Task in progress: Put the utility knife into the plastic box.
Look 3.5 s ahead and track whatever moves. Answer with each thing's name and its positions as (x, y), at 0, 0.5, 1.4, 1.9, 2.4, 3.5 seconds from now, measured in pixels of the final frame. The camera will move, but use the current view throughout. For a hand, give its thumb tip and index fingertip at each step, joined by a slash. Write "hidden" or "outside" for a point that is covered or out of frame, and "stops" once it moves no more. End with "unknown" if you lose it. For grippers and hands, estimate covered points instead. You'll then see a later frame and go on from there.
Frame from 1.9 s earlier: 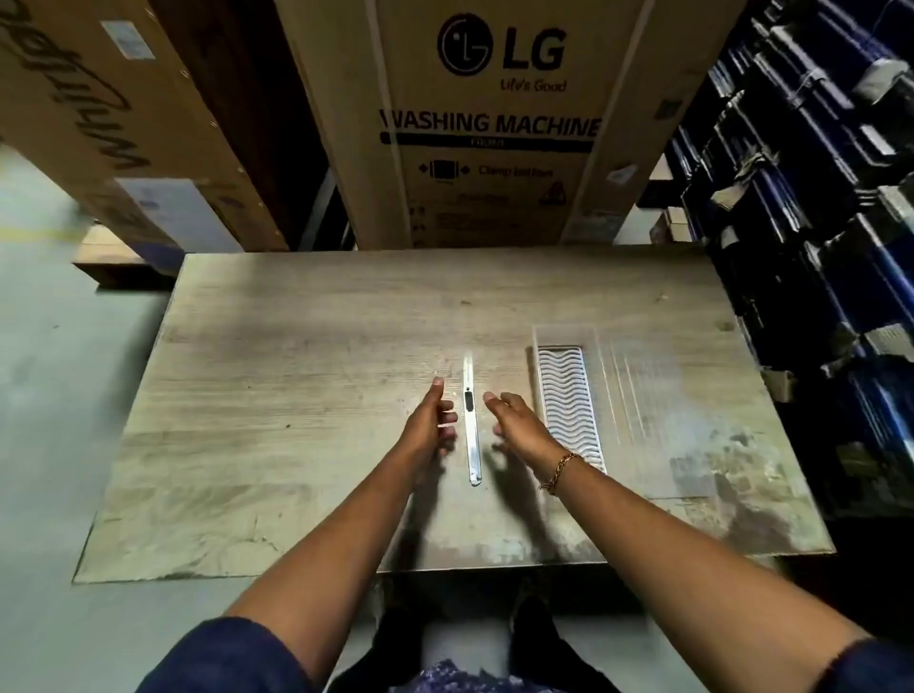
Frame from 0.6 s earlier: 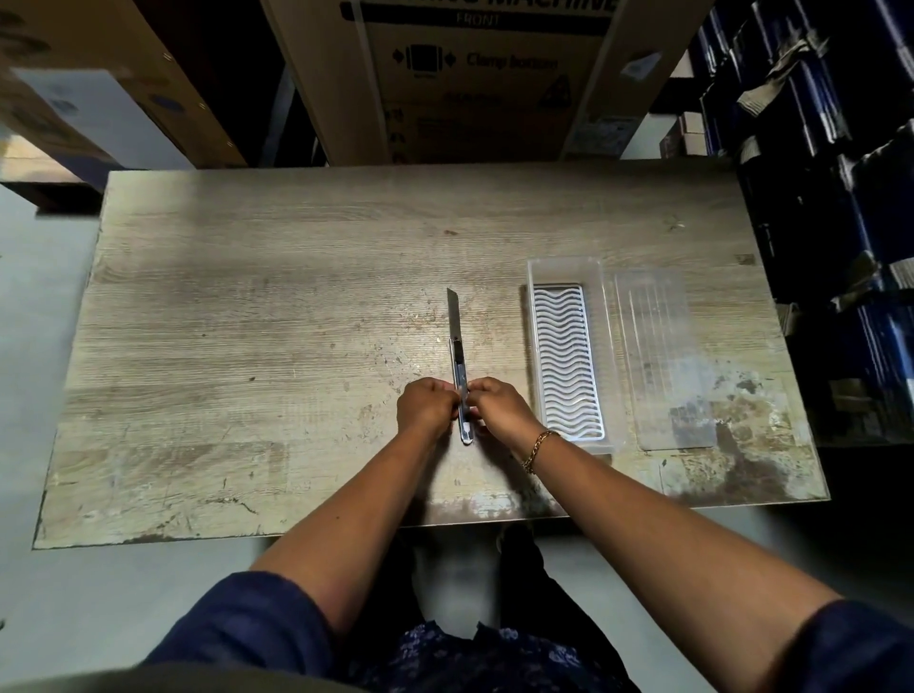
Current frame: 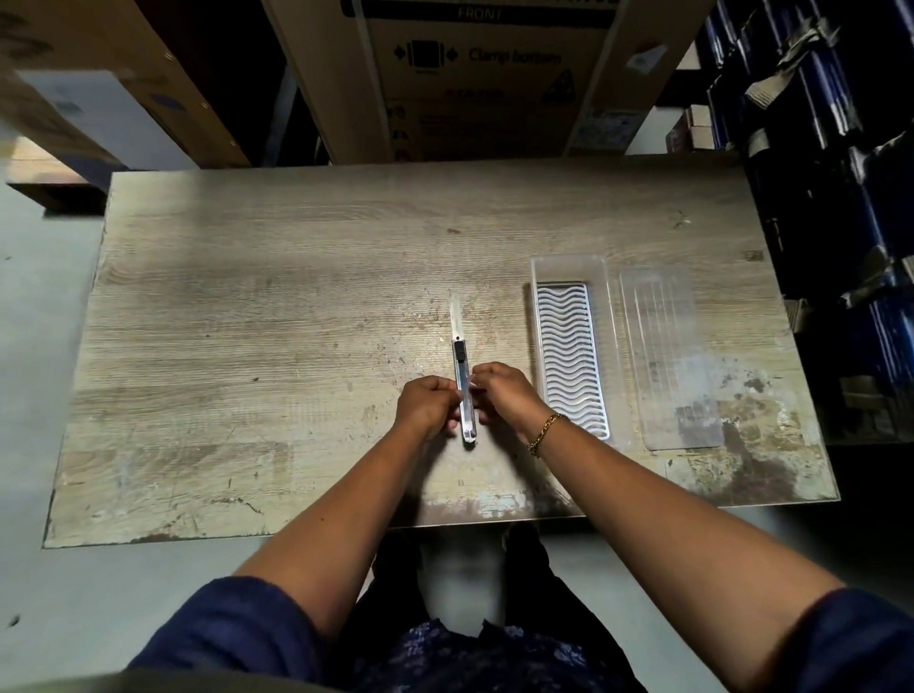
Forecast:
silver utility knife: (463, 374) (468, 377) (471, 374) (464, 366) (465, 365) (578, 349)
left hand: (457, 401)/(460, 397) (464, 403)/(466, 399) (463, 391)/(469, 379) (459, 382)/(462, 369) (458, 381)/(462, 366) (568, 362)/(575, 350)
right hand: (472, 381)/(469, 380) (463, 341)/(461, 352) (465, 361)/(463, 353) (461, 377)/(457, 359) (465, 386)/(460, 362) (594, 345)/(576, 329)

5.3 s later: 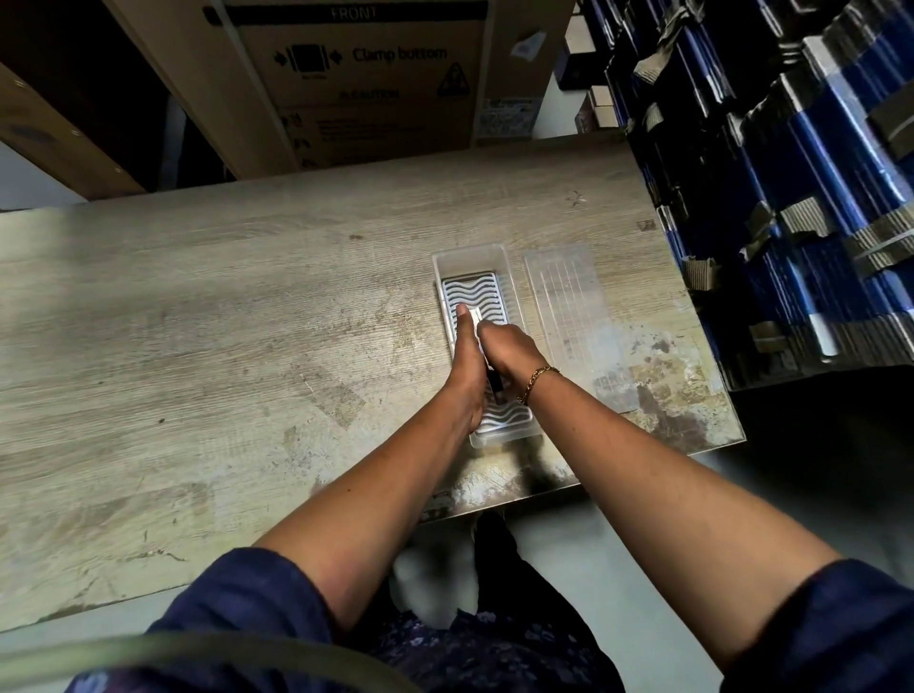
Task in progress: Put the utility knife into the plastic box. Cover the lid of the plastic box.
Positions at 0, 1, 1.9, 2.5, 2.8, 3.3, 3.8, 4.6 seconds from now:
translucent plastic lid: (578, 327) (578, 327) (578, 327) (581, 333) (604, 322) (570, 278) (510, 327) (494, 342)
left hand: (472, 307)/(501, 337) (465, 308)/(494, 339) (588, 288)/(570, 318) (569, 302)/(551, 332) (582, 272)/(586, 322) (534, 295)/(537, 286) (466, 360)/(464, 333) (456, 378)/(455, 348)
right hand: (481, 322)/(473, 353) (496, 332)/(492, 353) (639, 348)/(629, 351) (621, 334)/(610, 333) (648, 323)/(632, 320) (617, 298)/(612, 284) (554, 345)/(550, 322) (538, 361)/(531, 340)

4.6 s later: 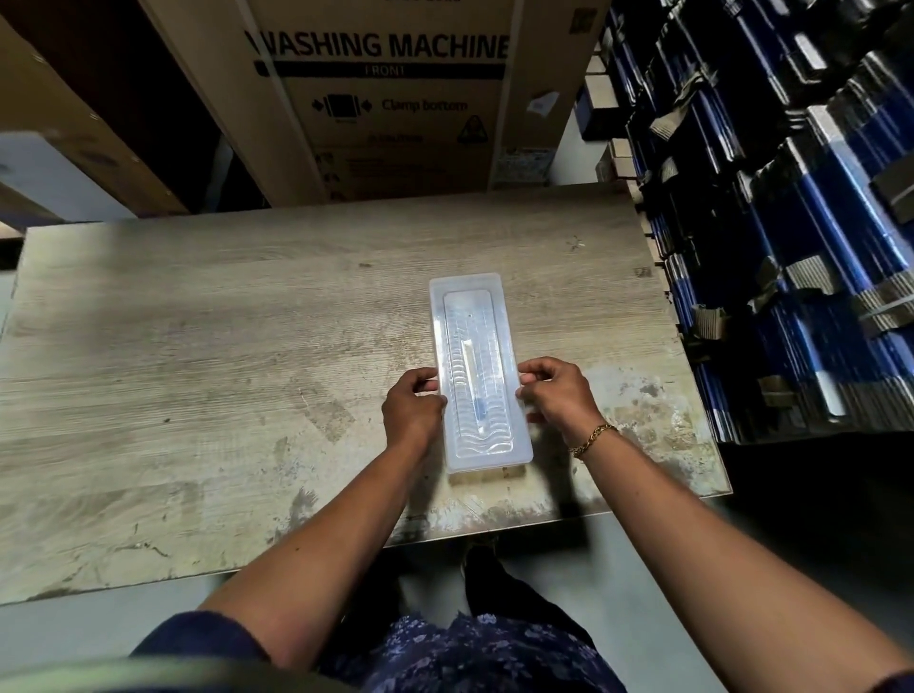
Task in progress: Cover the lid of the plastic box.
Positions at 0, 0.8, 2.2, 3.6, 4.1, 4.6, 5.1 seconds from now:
left hand: (440, 404)/(442, 374) (449, 416)/(444, 390) (453, 447)/(441, 430) (455, 470)/(452, 454) (462, 455)/(448, 363) (459, 391)/(448, 300) (450, 390)/(445, 297)
right hand: (522, 394)/(516, 372) (514, 403)/(512, 391) (514, 438)/(517, 416) (523, 455)/(529, 450) (522, 442)/(511, 351) (509, 390)/(498, 292) (513, 387)/(492, 290)

